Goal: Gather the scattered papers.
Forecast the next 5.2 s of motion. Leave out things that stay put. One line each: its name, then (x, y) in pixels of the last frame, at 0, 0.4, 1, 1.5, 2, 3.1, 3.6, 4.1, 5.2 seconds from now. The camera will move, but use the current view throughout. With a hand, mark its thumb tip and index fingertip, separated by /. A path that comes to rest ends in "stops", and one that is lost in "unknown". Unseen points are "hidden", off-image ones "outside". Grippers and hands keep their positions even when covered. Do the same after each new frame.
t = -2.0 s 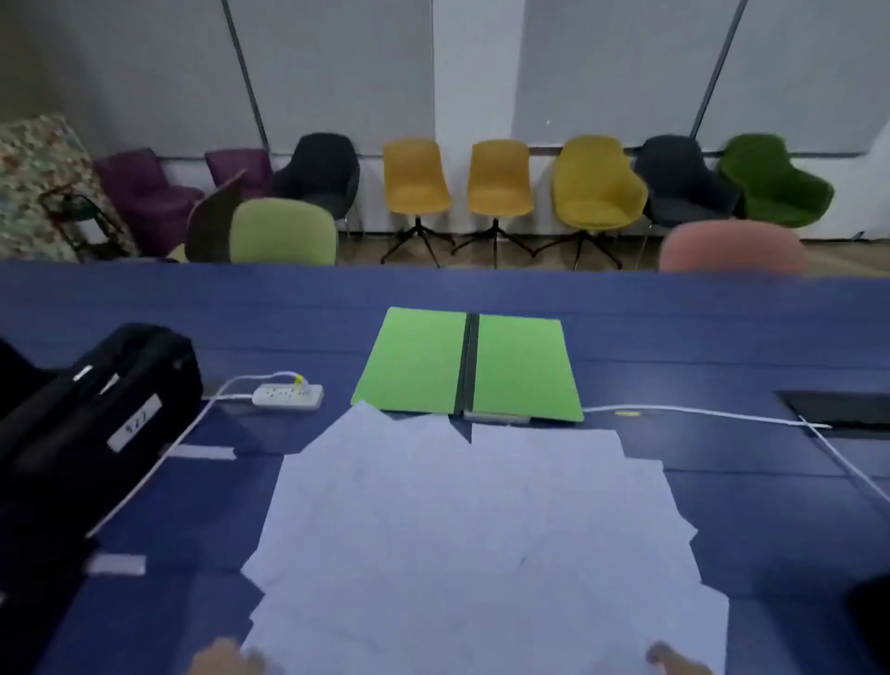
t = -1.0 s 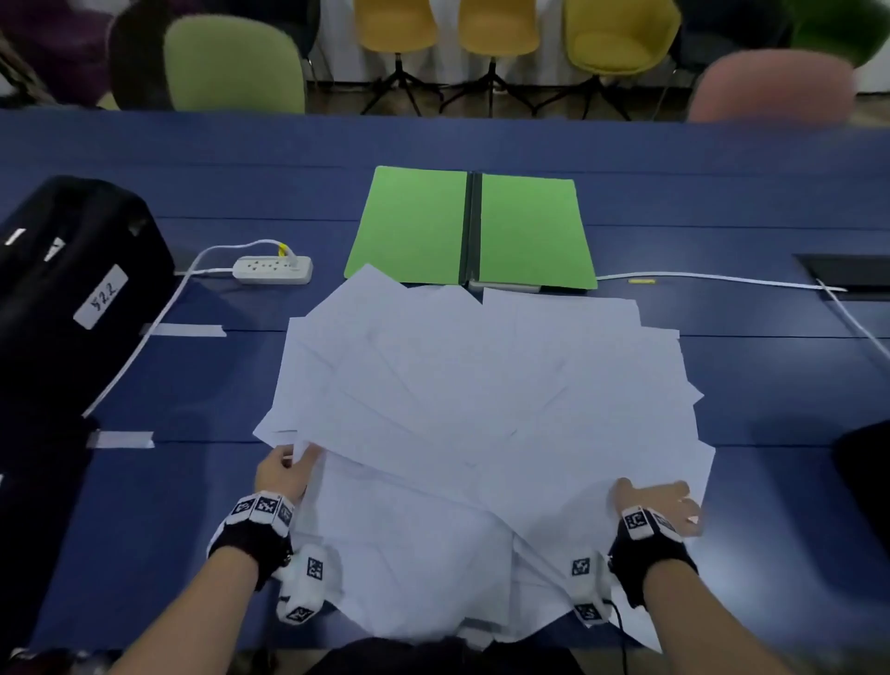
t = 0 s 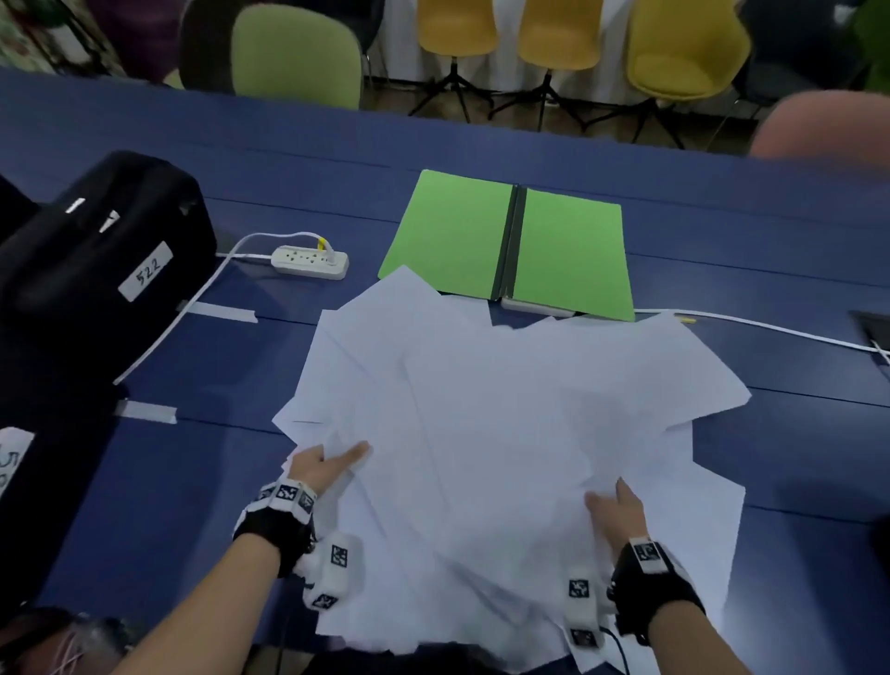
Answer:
pile of white paper sheets: (494, 459) (483, 475) (478, 480) (470, 478) (478, 480) (467, 477) (460, 476) (456, 478) (448, 448)
left hand: (370, 445)/(350, 466) (368, 465)/(360, 468) (345, 480)/(336, 490) (328, 467)/(326, 475) (360, 495)/(351, 480) (353, 495)/(332, 476) (328, 497)/(323, 492) (328, 493)/(331, 491) (341, 443)/(315, 430)
right hand: (581, 493)/(592, 470) (563, 485)/(580, 475) (553, 498)/(559, 492) (561, 510)/(568, 495) (643, 535)/(689, 551) (584, 491)/(610, 491) (615, 530)/(619, 527) (618, 521)/(642, 511) (592, 514)/(587, 500)

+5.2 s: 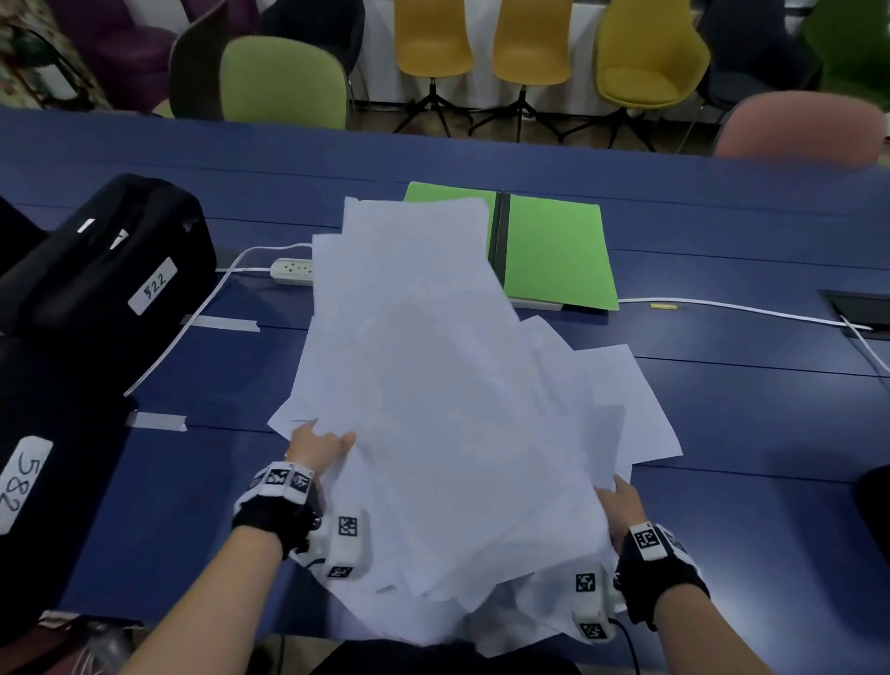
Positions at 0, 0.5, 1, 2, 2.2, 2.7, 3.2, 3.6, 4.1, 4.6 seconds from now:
pile of white paper sheets: (452, 434) (450, 447) (474, 435) (471, 451) (465, 453) (453, 444) (457, 445) (459, 444) (462, 443) (479, 435)
left hand: (350, 436)/(323, 426) (329, 425)/(320, 421) (375, 420)/(382, 429) (309, 489)/(297, 486) (292, 446)/(269, 469) (338, 461)/(329, 467) (351, 453)/(319, 478) (333, 484)/(317, 484) (335, 482)/(312, 483) (334, 479)/(317, 490)
right hand: (593, 489)/(587, 477) (578, 499)/(580, 490) (575, 499)/(593, 472) (571, 498)/(582, 494) (572, 500)/(580, 495) (521, 476)/(530, 471) (608, 481)/(657, 517) (587, 469)/(602, 489) (627, 453)/(623, 454) (693, 394)/(696, 394)

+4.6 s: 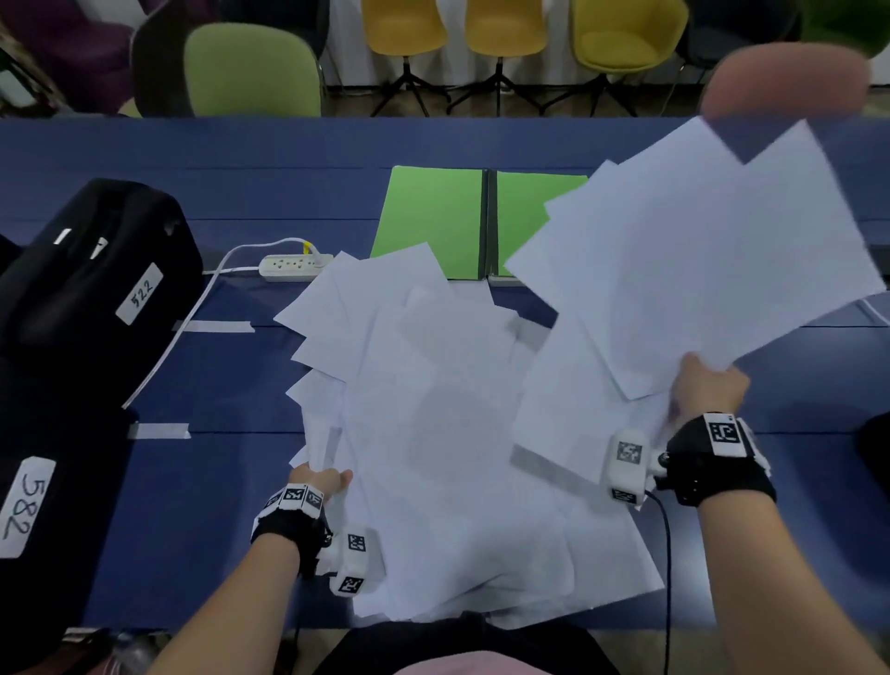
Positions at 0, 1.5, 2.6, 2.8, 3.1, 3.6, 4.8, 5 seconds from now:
pile of white paper sheets: (487, 418) (441, 439) (449, 434) (447, 433) (448, 436) (450, 437) (474, 417) (459, 433)
left hand: (345, 473)/(329, 485) (355, 482)/(336, 483) (357, 438)/(336, 471) (367, 449)/(338, 473) (371, 472)/(344, 482) (355, 481)/(341, 484) (339, 480)/(329, 478) (362, 480)/(350, 483)
right hand: (697, 359)/(699, 359) (492, 417)/(515, 404) (561, 431)/(547, 414) (542, 442)/(530, 428) (562, 460)/(574, 446) (561, 464)/(582, 442) (642, 390)/(648, 386) (560, 421)/(565, 415)

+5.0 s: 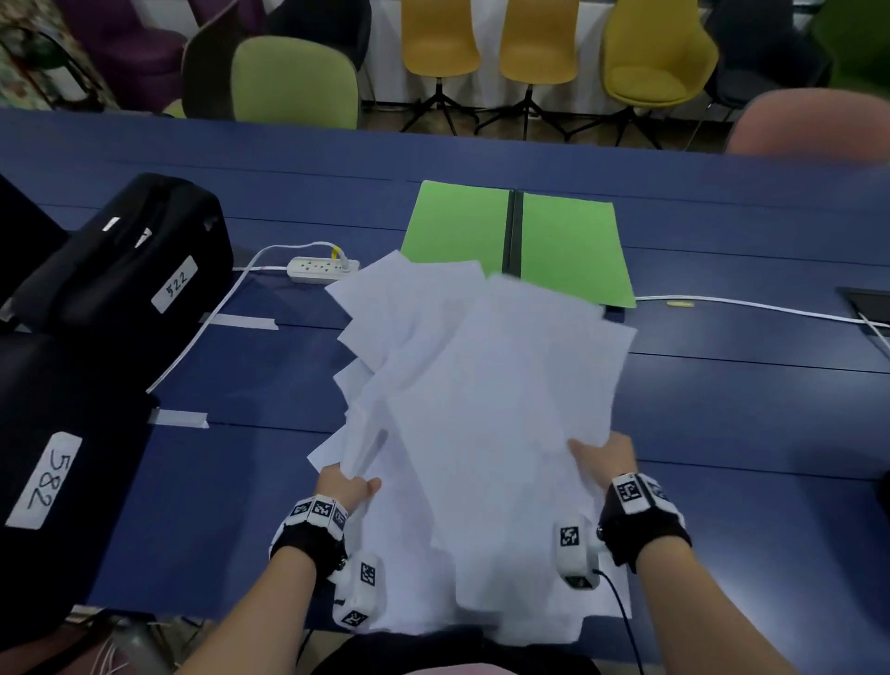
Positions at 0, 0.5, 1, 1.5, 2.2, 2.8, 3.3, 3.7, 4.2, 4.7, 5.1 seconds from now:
pile of white paper sheets: (473, 445) (466, 449) (475, 452) (494, 447) (481, 457) (503, 438) (503, 457) (494, 457) (491, 440) (483, 456) (491, 453)
left hand: (373, 484)/(361, 486) (345, 468)/(343, 464) (337, 473)/(315, 468) (363, 450)/(367, 459) (393, 472)/(390, 457) (402, 460)/(423, 457) (403, 467)/(417, 464) (388, 467)/(398, 452) (376, 471)/(390, 460) (411, 454)/(395, 453) (398, 459)/(398, 444)
right hand: (575, 442)/(580, 436) (550, 466)/(581, 456) (559, 475)/(574, 465) (586, 487)/(596, 482) (555, 485)/(574, 475) (518, 300)/(470, 210) (515, 298)/(503, 313) (566, 283)/(545, 285) (616, 208)/(616, 209) (537, 455)/(552, 459) (536, 465)/(552, 442)

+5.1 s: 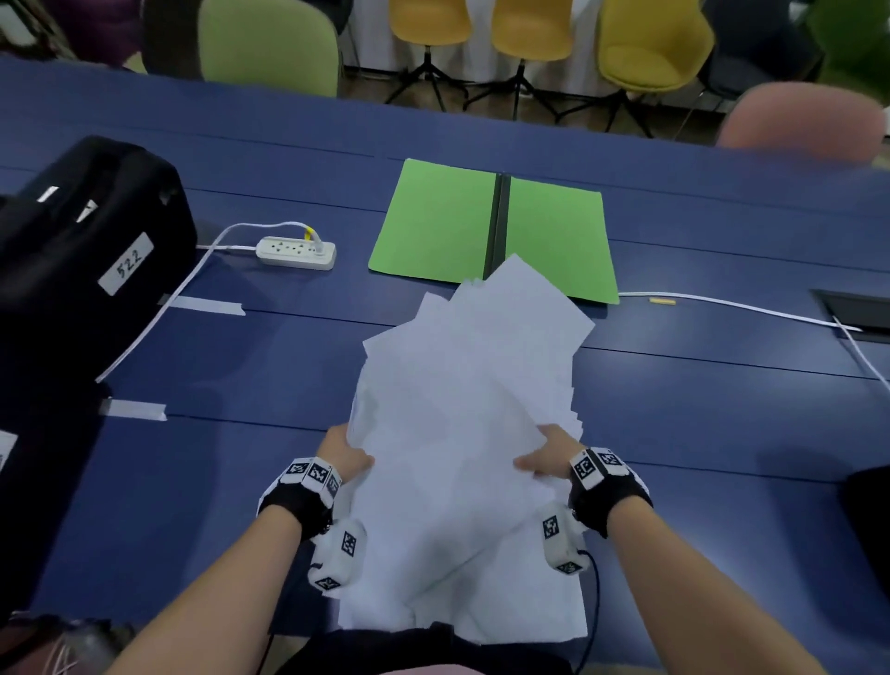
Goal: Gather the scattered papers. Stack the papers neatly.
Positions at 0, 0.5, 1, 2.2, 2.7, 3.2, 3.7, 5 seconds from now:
pile of white paper sheets: (466, 452) (467, 445) (459, 442) (456, 466) (459, 445) (454, 472) (458, 463) (515, 215)
left hand: (369, 458)/(370, 442) (357, 468)/(364, 460) (357, 476)/(345, 464) (351, 443)/(354, 442) (349, 457)/(335, 472) (328, 426)/(337, 450) (371, 466)/(353, 461) (385, 318)/(377, 288)
right hand: (511, 465)/(529, 441) (563, 350)/(583, 347) (555, 325)/(566, 324) (619, 325)/(605, 341) (557, 310)/(555, 326) (548, 456)/(593, 439) (518, 480)/(534, 466) (550, 339)/(577, 321)

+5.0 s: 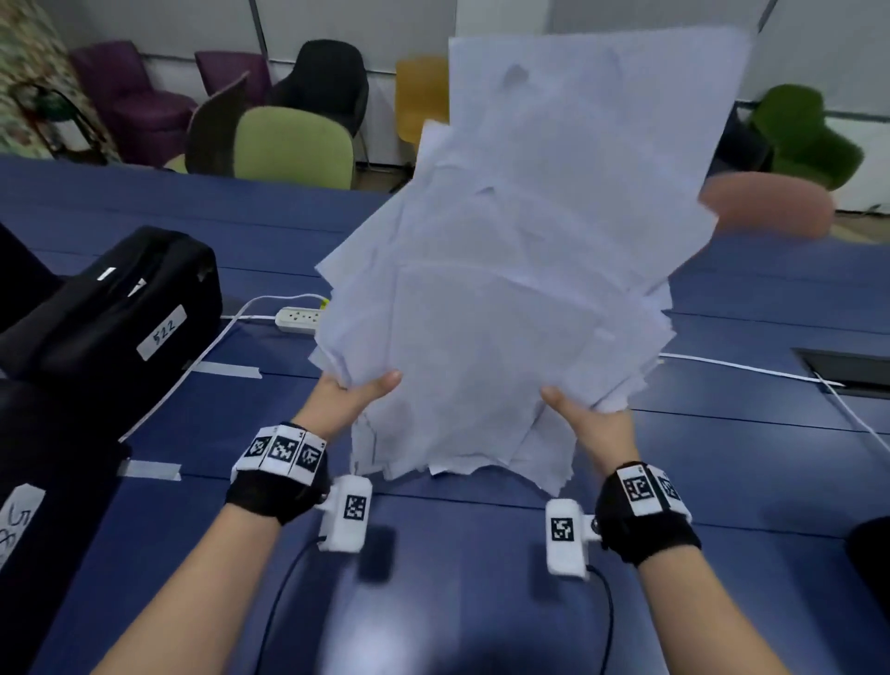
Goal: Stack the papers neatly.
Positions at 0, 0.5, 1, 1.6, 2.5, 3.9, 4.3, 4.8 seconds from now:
pile of white paper sheets: (508, 285) (543, 270) (536, 337) (517, 340) (486, 367) (441, 540) (436, 545) (435, 534)
left hand: (397, 374)/(390, 348) (401, 365)/(387, 335) (426, 440)/(403, 420) (417, 425)/(405, 397) (414, 406)/(401, 388) (364, 506)/(340, 508) (346, 507)/(320, 514) (340, 522)/(331, 502)
right hand: (544, 391)/(567, 374) (563, 385)/(572, 378) (561, 428)/(578, 419) (563, 400)/(575, 386) (602, 323)/(608, 325) (541, 509)/(543, 510) (528, 493)/(533, 506) (509, 472)/(522, 492)

